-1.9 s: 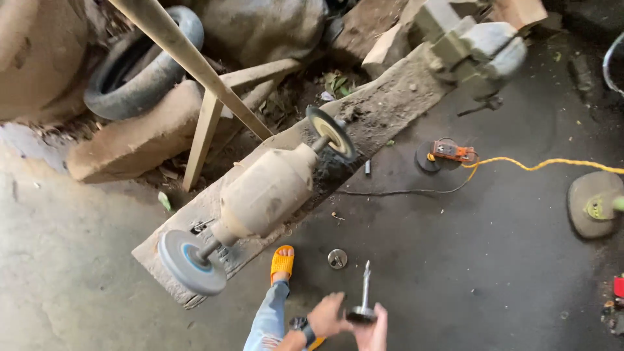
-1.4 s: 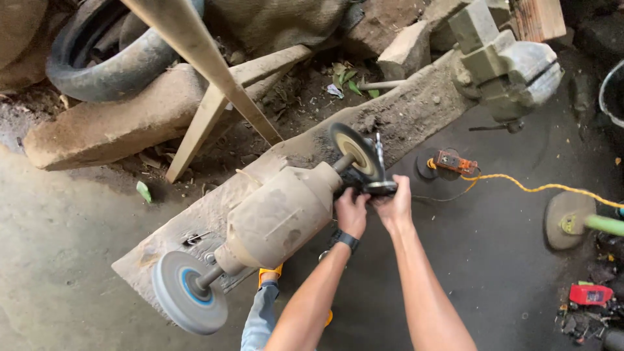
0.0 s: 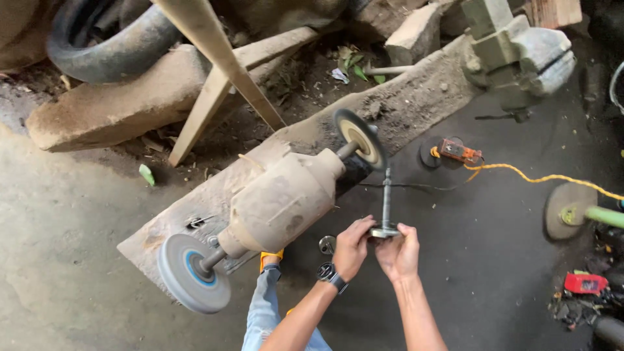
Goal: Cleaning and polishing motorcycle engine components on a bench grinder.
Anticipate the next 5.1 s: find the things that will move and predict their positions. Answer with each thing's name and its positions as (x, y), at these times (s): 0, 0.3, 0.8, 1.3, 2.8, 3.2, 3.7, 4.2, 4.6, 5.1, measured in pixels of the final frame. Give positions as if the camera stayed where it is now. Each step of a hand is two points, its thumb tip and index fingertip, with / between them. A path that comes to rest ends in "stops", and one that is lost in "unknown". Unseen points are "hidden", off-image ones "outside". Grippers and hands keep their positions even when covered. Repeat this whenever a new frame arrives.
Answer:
metal crankshaft half with long shaft: (384, 222) (384, 215) (387, 220) (384, 185) (398, 235) (384, 176) (387, 234) (387, 181) (400, 231) (386, 179)
left hand: (363, 235)/(372, 222) (369, 229)/(367, 207) (365, 231)/(373, 218) (365, 194)/(364, 188) (379, 250)/(385, 237) (371, 185)/(366, 183) (366, 247)/(376, 234) (369, 186)/(364, 184) (374, 241)/(383, 230) (373, 187)/(367, 182)
right hand: (403, 224)/(388, 225) (403, 212)/(386, 211) (403, 219)/(385, 219) (398, 175)/(386, 179) (414, 234)/(393, 233) (401, 167)/(386, 170) (403, 231)/(389, 233) (400, 169)/(385, 171) (417, 228)/(397, 234) (402, 165)/(382, 167)

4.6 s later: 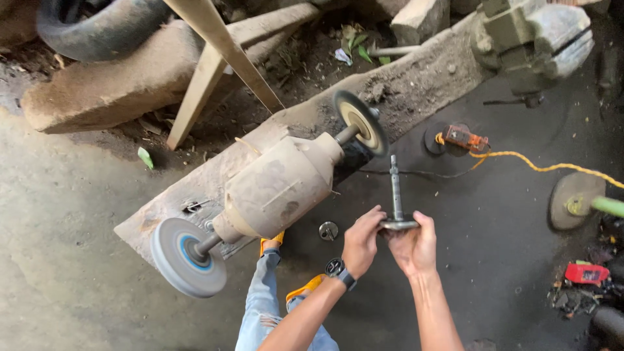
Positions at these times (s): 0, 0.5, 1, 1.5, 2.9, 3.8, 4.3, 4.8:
metal crankshaft half with long shaft: (399, 215) (387, 163) (394, 225) (390, 169) (399, 141) (403, 148) stops
left hand: (373, 225)/(381, 214) (373, 171)/(368, 166) (379, 243)/(390, 227) (370, 178)/(366, 172) (384, 159)/(373, 160) (388, 173)/(377, 170) (378, 167)/(374, 164) (388, 166)/(377, 166)
right hand: (417, 213)/(396, 219) (404, 149)/(384, 151) (417, 227)/(394, 229) (403, 157)/(387, 159) (399, 155)/(402, 140) (408, 160)/(413, 160) (403, 161)/(409, 163) (398, 166)/(402, 148)

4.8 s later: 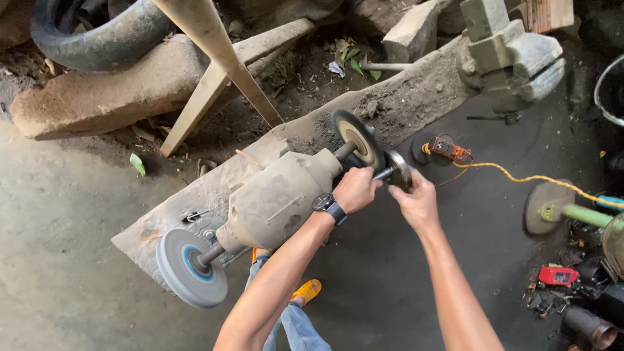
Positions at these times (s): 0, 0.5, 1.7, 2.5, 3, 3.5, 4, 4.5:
metal crankshaft half with long shaft: (395, 171) (389, 173) (370, 178) (359, 183) (369, 183) (385, 184) (396, 232) (393, 183)
left hand: (380, 182)/(369, 182) (376, 188)/(368, 192) (358, 185)/(355, 180) (351, 194)/(349, 190) (357, 189)/(354, 188) (370, 187)/(366, 180) (367, 229)/(379, 211) (368, 186)/(375, 189)
right hand: (391, 186)/(394, 169) (393, 181)/(396, 177) (369, 182)/(375, 186) (351, 190)/(357, 194) (363, 184)/(373, 189) (381, 187)/(387, 193) (385, 255)/(378, 238) (378, 190)/(386, 180)

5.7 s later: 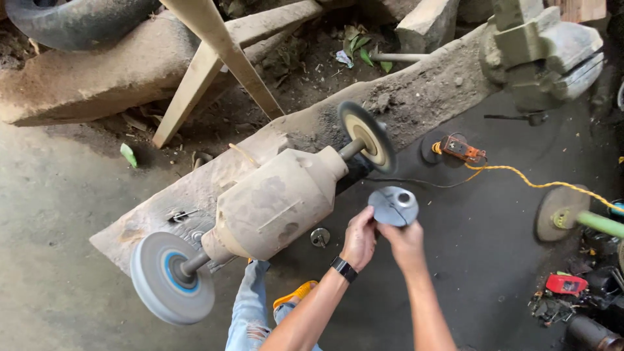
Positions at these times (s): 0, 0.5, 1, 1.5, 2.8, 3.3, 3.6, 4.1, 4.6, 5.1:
metal crankshaft half with long shaft: (393, 207) (391, 189) (390, 199) (389, 197) (375, 180) (428, 308) (393, 337) (349, 266) (330, 235) (335, 235)
metal crankshaft half with shorter shaft: (320, 237) (320, 237) (320, 237) (320, 237) (320, 237) (320, 237) (320, 237) (321, 237) (304, 237) (324, 279)
left hand: (369, 207)/(382, 210) (368, 188)/(377, 190) (379, 206)/(382, 195) (381, 204)/(381, 186) (378, 198)/(375, 181) (403, 315)/(412, 300) (337, 317)/(336, 307) (315, 242)/(319, 229) (304, 230)/(301, 229) (323, 268)/(320, 267)
right hand: (392, 220)/(389, 215) (377, 200)/(384, 189) (412, 195)/(394, 184) (416, 197)/(390, 187) (369, 194)/(379, 176) (409, 292)/(407, 282) (385, 328)/(383, 333) (350, 259)/(349, 262) (333, 230)/(332, 233) (342, 275)/(339, 268)

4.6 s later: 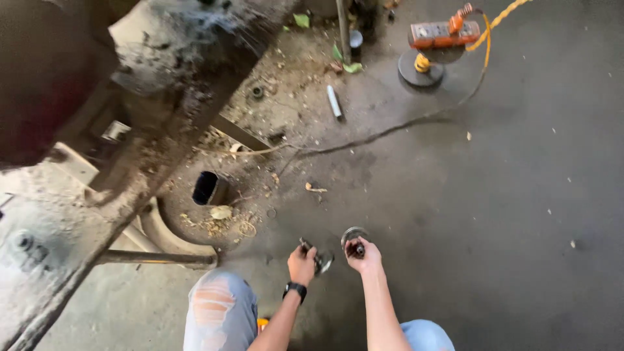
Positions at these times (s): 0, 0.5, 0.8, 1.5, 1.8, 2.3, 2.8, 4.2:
metal crankshaft half with shorter shaft: (319, 258) (341, 290) outside (381, 294) (287, 41) (260, 9) (256, 2) outside
left hand: (314, 248)/(310, 250) (329, 270)/(329, 274) (387, 346)/outside (361, 312)/(332, 261) (260, 66)/(257, 65) (233, 39)/(222, 14) (227, 29)/(213, 2) (188, 14)/outside
right hand: (360, 238)/(360, 241) (384, 284)/(377, 275) outside (417, 280)/(388, 291) (308, 8)/(293, 42) outside/(270, 14) outside/(262, 6) outside/(259, 2)

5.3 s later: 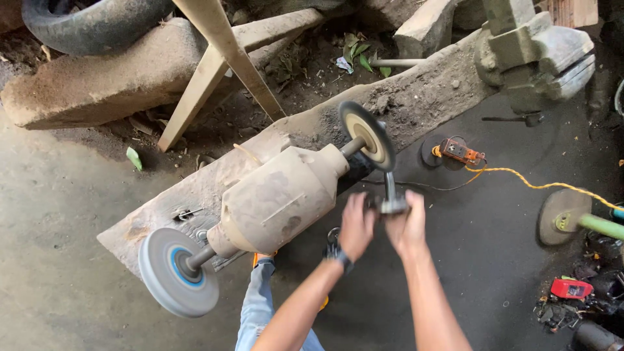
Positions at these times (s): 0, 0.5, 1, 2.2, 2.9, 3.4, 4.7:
metal crankshaft half with shorter shaft: (392, 202) (397, 221) (391, 175) (396, 239) (410, 245) (409, 162) (411, 163)
left hand: (370, 211)/(368, 193) (372, 228)/(380, 217) (376, 182)/(372, 181) (367, 250)/(368, 234) (400, 255)/(394, 266) (389, 181)/(383, 181) (396, 172)/(383, 178)
right hand: (411, 192)/(394, 195) (416, 214)/(398, 214) (409, 163)/(391, 164) (418, 225)/(391, 223) (410, 258)/(415, 245) (412, 167)/(421, 171) (403, 184)/(407, 162)

